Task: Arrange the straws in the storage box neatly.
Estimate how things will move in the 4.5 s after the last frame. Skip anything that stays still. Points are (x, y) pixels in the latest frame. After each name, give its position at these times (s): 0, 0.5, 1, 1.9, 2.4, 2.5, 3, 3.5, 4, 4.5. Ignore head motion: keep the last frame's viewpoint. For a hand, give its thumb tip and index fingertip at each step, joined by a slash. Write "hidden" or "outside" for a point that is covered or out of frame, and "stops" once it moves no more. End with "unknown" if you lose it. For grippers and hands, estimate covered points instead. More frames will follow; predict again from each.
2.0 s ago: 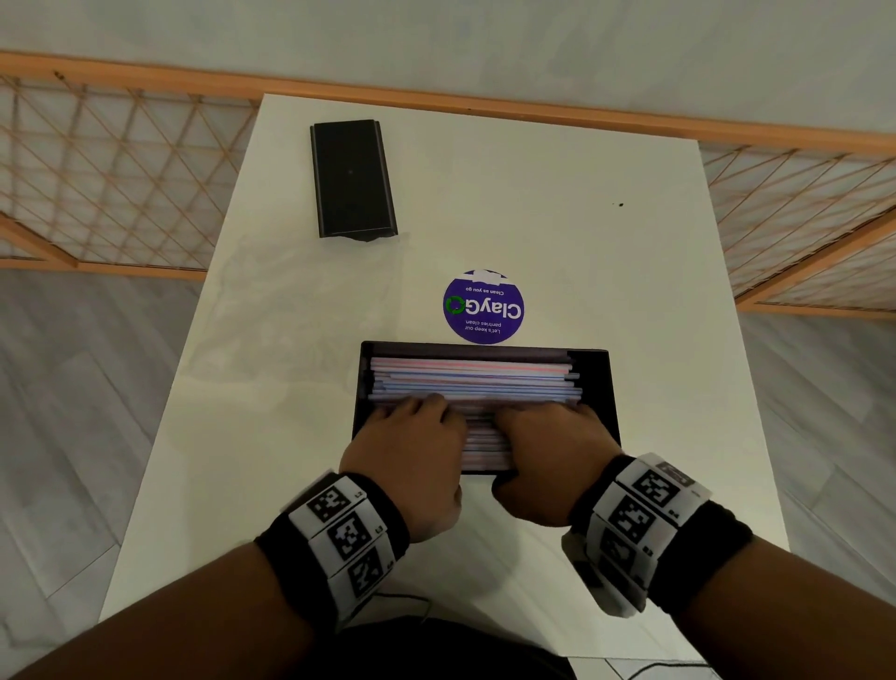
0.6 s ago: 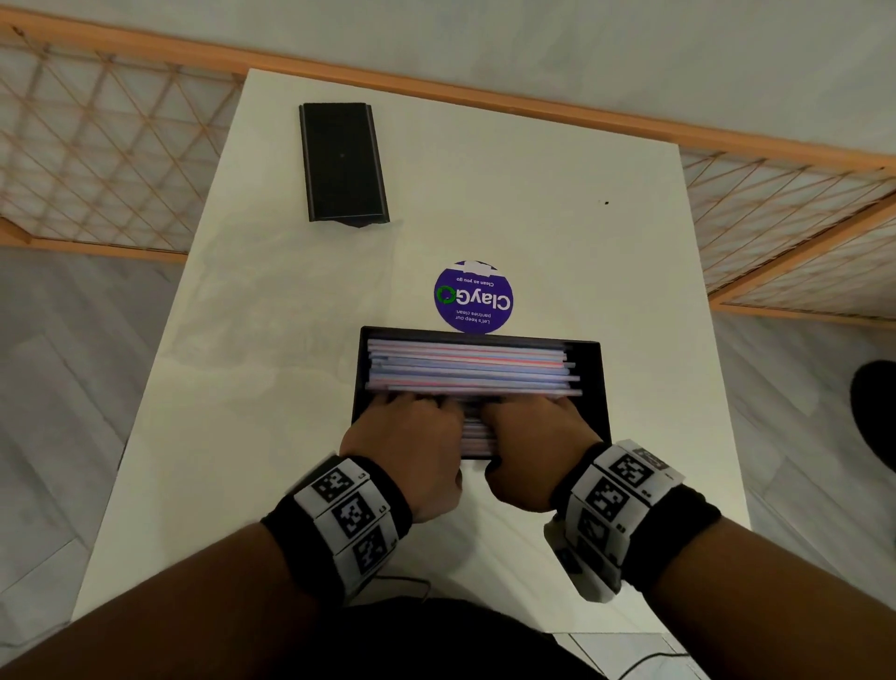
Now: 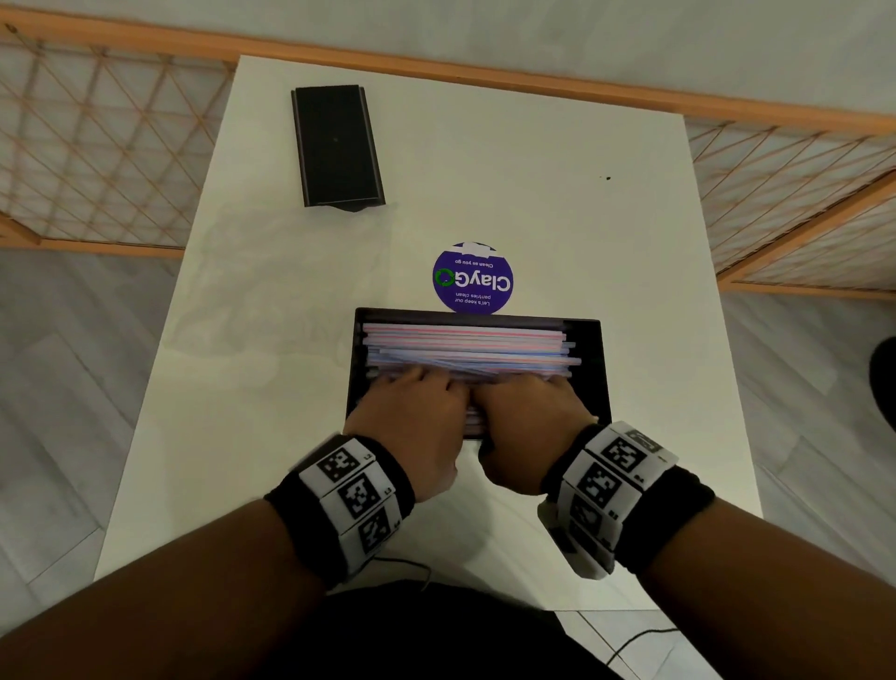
left hand: (456, 440)/(466, 394) (460, 431)/(460, 394) (457, 425)/(453, 400) (452, 445)/(448, 415) (461, 425)/(458, 393) (461, 429)/(461, 394) (436, 460)/(438, 414) (459, 431)/(460, 392) (460, 432)/(451, 404) (464, 435)/(473, 398)
right hand: (486, 443)/(474, 421) (483, 440)/(482, 406) (487, 436)/(487, 416) (476, 440)/(510, 422) (473, 473)/(488, 422) (471, 463)/(476, 403) (470, 444)/(481, 413) (489, 440)/(480, 416) stops

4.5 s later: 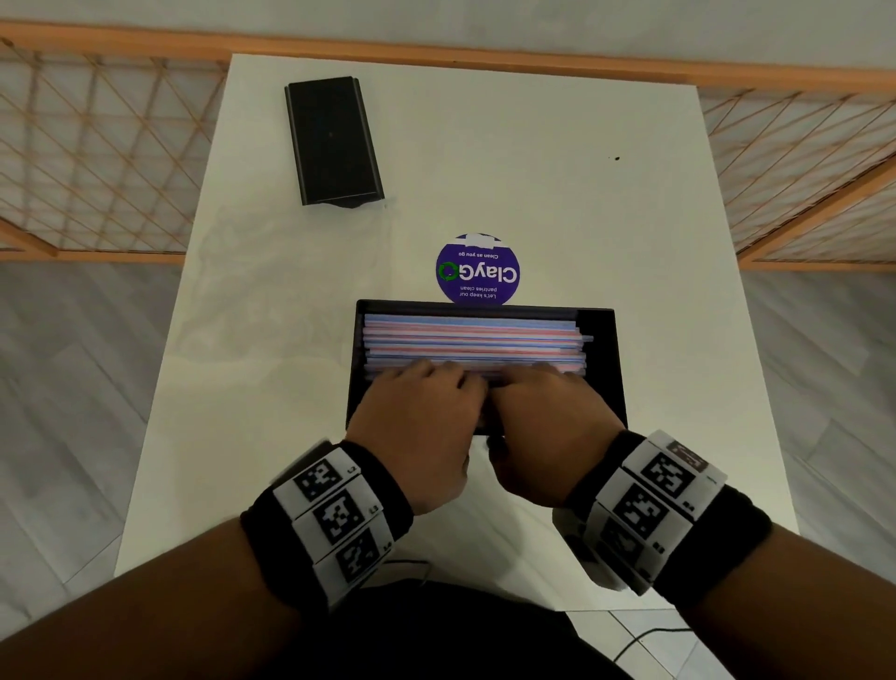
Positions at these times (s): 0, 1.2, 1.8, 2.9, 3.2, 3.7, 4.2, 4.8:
black storage box: (486, 369) (486, 369) (486, 369) (486, 369) (486, 369) (486, 369) (487, 349) (523, 305)
bunch of pink and blue straws: (476, 353) (477, 363) (477, 365) (471, 347) (473, 346) (471, 345) (477, 348) (513, 310)
left hand: (469, 437)/(478, 398) (448, 439)/(440, 423) (425, 468)/(431, 421) (455, 434)/(443, 287) (451, 414)/(438, 273) (456, 416)/(438, 297) (361, 266)/(395, 293) (353, 249)/(421, 264)
right hand: (492, 438)/(483, 422) (490, 443)/(509, 436) (506, 450)/(517, 431) (457, 429)/(477, 370) (439, 440)/(458, 372) (439, 417)/(466, 381) (587, 339)/(600, 323) (673, 262)/(651, 290)

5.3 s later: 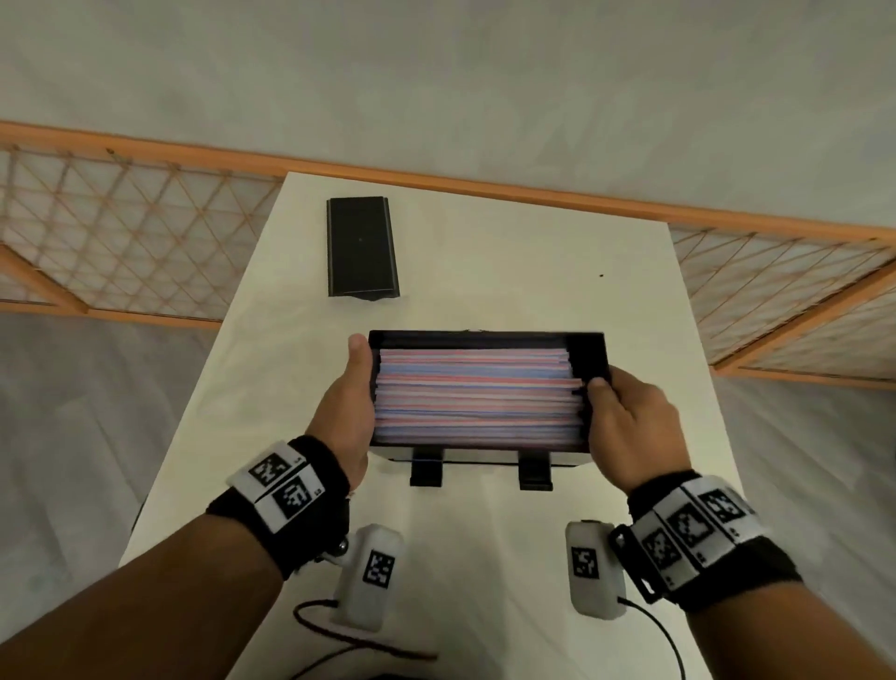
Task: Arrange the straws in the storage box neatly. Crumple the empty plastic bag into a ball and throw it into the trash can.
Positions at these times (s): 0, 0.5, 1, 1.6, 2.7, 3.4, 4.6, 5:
black storage box: (486, 395) (472, 419) stops
bunch of pink and blue straws: (479, 397) (471, 420) (468, 415) (464, 419) (464, 419) (459, 416) (450, 414) (450, 414)
single pale straw: hidden hidden hidden (444, 484) (429, 498) hidden hidden hidden
single pale straw: hidden hidden hidden hidden hidden hidden (406, 489) (469, 497)
left hand: (356, 332)/(414, 355) (415, 341)/(401, 357) (459, 367)/(447, 417) (323, 371)/(322, 387) (324, 456)/(334, 482) (429, 372)/(428, 399) (369, 323)/(384, 340) (382, 343)/(411, 344)
right hand: (601, 377)/(590, 402) (547, 388)/(555, 391) (485, 394)/(493, 402) (409, 543)/(415, 533) (484, 564)/(474, 543) (464, 432)/(477, 442) (428, 464)/(434, 471) (455, 501)/(448, 493)

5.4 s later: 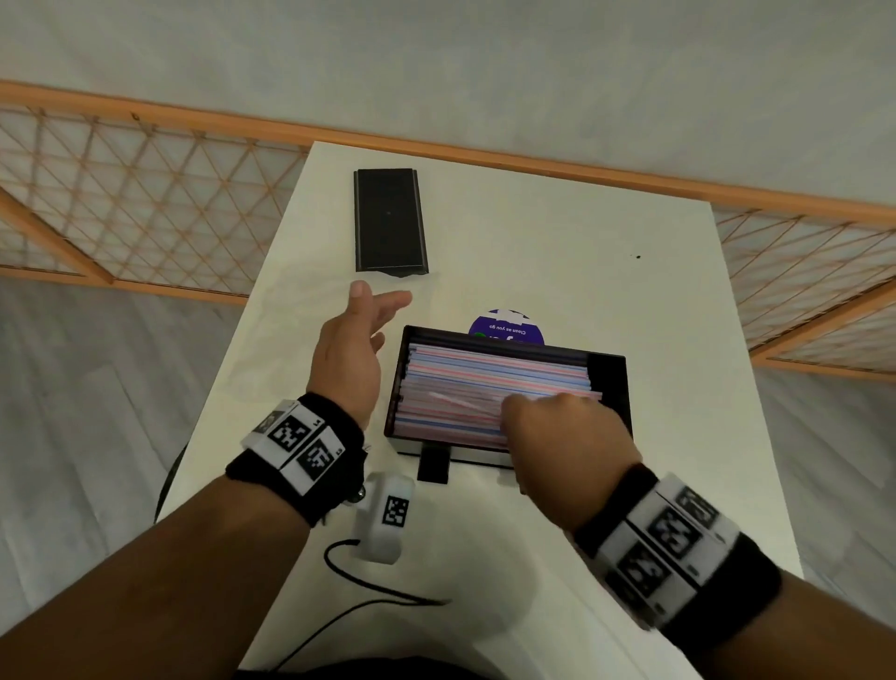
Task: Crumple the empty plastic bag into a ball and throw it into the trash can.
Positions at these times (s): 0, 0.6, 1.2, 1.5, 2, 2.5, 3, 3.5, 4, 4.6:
bunch of pink and blue straws: (490, 393) (482, 394) (504, 399) (500, 397) (494, 408) (496, 404) (472, 410) stops
clear plastic bag: (297, 334) (297, 334) (297, 334) (297, 334) (297, 334) (297, 334) (321, 343) (326, 230) (560, 207) (851, 334)
left hand: (349, 282)/(413, 292) (395, 309)/(426, 316) (490, 362)/(489, 381) (487, 356)/(495, 370) (499, 372)/(486, 387) (497, 388)/(496, 409) (364, 406)/(315, 336) (355, 266)/(371, 275) (545, 338)/(572, 154) (675, 349)/(741, 197)
right hand: (529, 450)/(520, 437) (496, 396)/(502, 394) (515, 395)/(522, 397) (518, 363)/(514, 371) (513, 358)/(505, 366) (511, 355)/(509, 365) (530, 318)/(536, 331) (359, 315)/(350, 220) (538, 218)/(488, 195) (649, 246)/(601, 288)

